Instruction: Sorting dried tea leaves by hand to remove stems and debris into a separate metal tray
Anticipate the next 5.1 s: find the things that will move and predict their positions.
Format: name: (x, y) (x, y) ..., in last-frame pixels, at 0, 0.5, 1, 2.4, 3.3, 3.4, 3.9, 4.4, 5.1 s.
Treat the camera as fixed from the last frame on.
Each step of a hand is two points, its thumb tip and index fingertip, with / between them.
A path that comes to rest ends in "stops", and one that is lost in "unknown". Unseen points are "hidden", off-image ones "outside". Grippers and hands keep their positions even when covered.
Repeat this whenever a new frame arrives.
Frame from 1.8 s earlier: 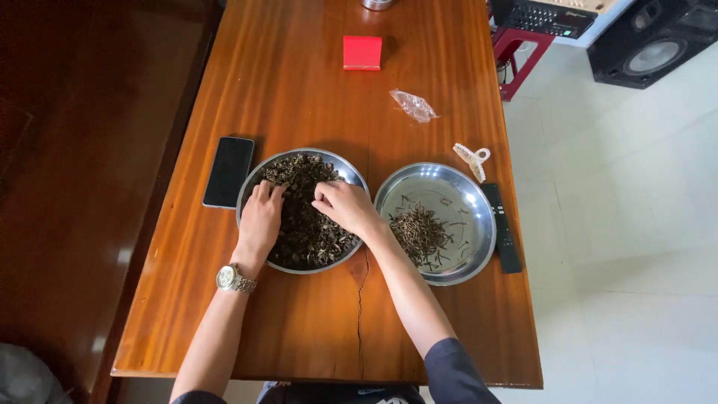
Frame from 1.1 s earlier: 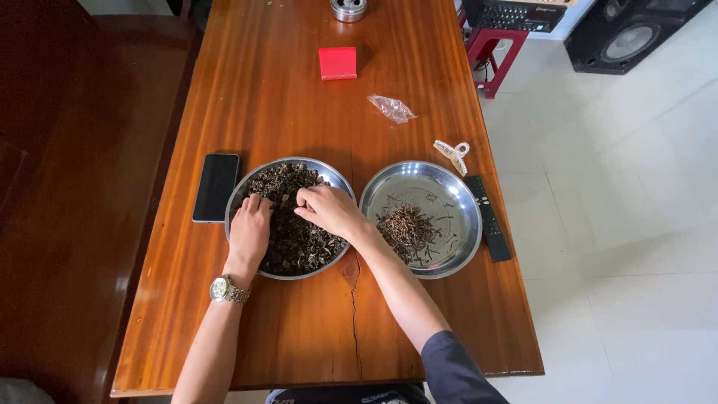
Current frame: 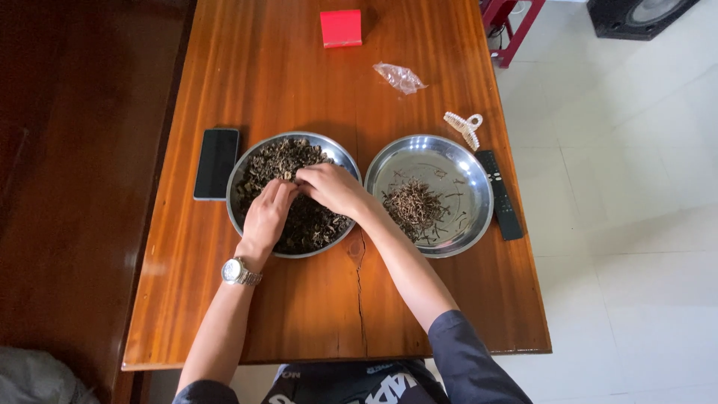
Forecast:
left hand: (295, 190)/(293, 190) (292, 186)/(289, 185) (295, 190)/(296, 186) (297, 187)/(293, 186) (306, 199)/(300, 188) (304, 199)/(299, 192) (278, 181)/(282, 171) (304, 200)/(298, 190) (317, 206)/(317, 205)
right hand: (304, 188)/(296, 179) (310, 179)/(306, 180) (311, 181)/(303, 182) (306, 179)/(301, 183) (409, 209)/(420, 220) (409, 211)/(421, 222) (410, 211)/(422, 225) (407, 214)/(419, 228) (405, 214)/(416, 223)

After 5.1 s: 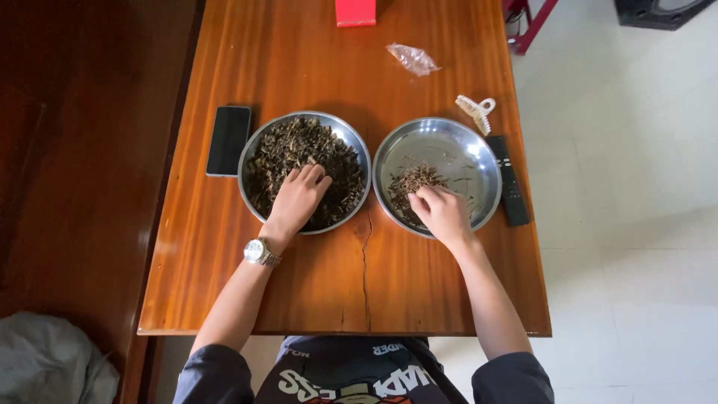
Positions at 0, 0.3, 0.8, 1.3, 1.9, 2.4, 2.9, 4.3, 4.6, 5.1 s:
left hand: (324, 184)/(324, 184) (321, 182)/(319, 180) (326, 178)/(317, 182) (370, 227)/(365, 229) (373, 224)/(365, 222) (321, 175)/(318, 175) (331, 193)/(326, 181) (327, 181)/(324, 180) (329, 183)/(323, 180) (334, 181)/(321, 184)
right hand: (410, 195)/(420, 204) (411, 196)/(421, 205) (412, 195)/(422, 205) (376, 226)/(382, 224) (377, 226)/(384, 229) (422, 184)/(417, 180) (409, 189)/(409, 191) stops

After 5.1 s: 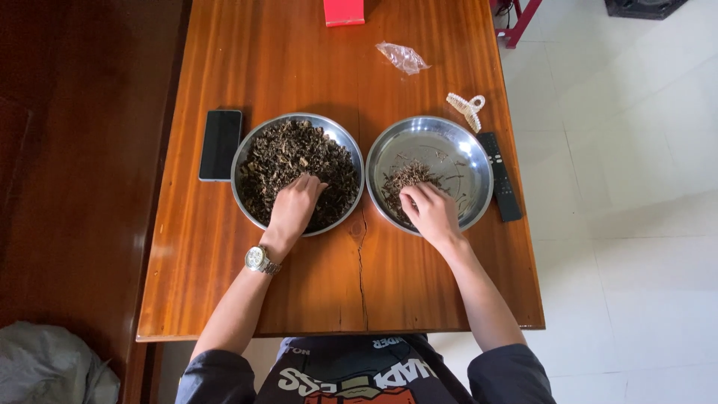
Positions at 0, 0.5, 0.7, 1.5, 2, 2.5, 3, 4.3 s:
left hand: (326, 186)/(314, 190) (326, 214)/(313, 188) (322, 211)/(313, 190) (312, 180)/(306, 174) (296, 164)/(299, 158) (320, 189)/(314, 185) (324, 186)/(320, 186) (394, 199)/(394, 201)

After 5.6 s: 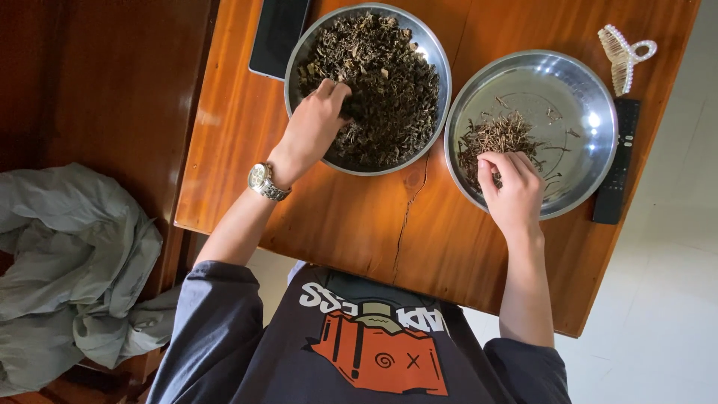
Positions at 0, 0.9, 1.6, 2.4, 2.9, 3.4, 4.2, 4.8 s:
left hand: (341, 122)/(347, 95) (346, 117)/(341, 105) (342, 134)/(338, 126) (346, 105)/(354, 101) (356, 109)/(349, 106) (362, 106)/(352, 110) (505, 265)/(522, 270) (514, 274)/(543, 285)
right hand: (484, 158)/(482, 158) (481, 159)/(496, 165) (478, 157)/(489, 165) (477, 159)/(485, 164) (484, 158)/(489, 166) (484, 156)/(489, 164) (497, 154)/(493, 155) (540, 143)/(528, 153)

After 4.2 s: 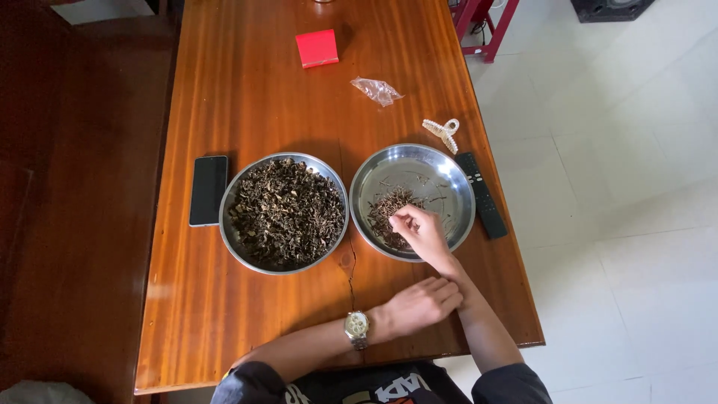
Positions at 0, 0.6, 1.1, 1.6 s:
left hand: (445, 303)/(457, 300) (455, 308)/(474, 304) (452, 308)/(479, 307) (442, 304)/(473, 305)
right hand: (391, 220)/(391, 222) (417, 202)/(412, 212) (433, 195)/(430, 205) (433, 195)/(429, 204)

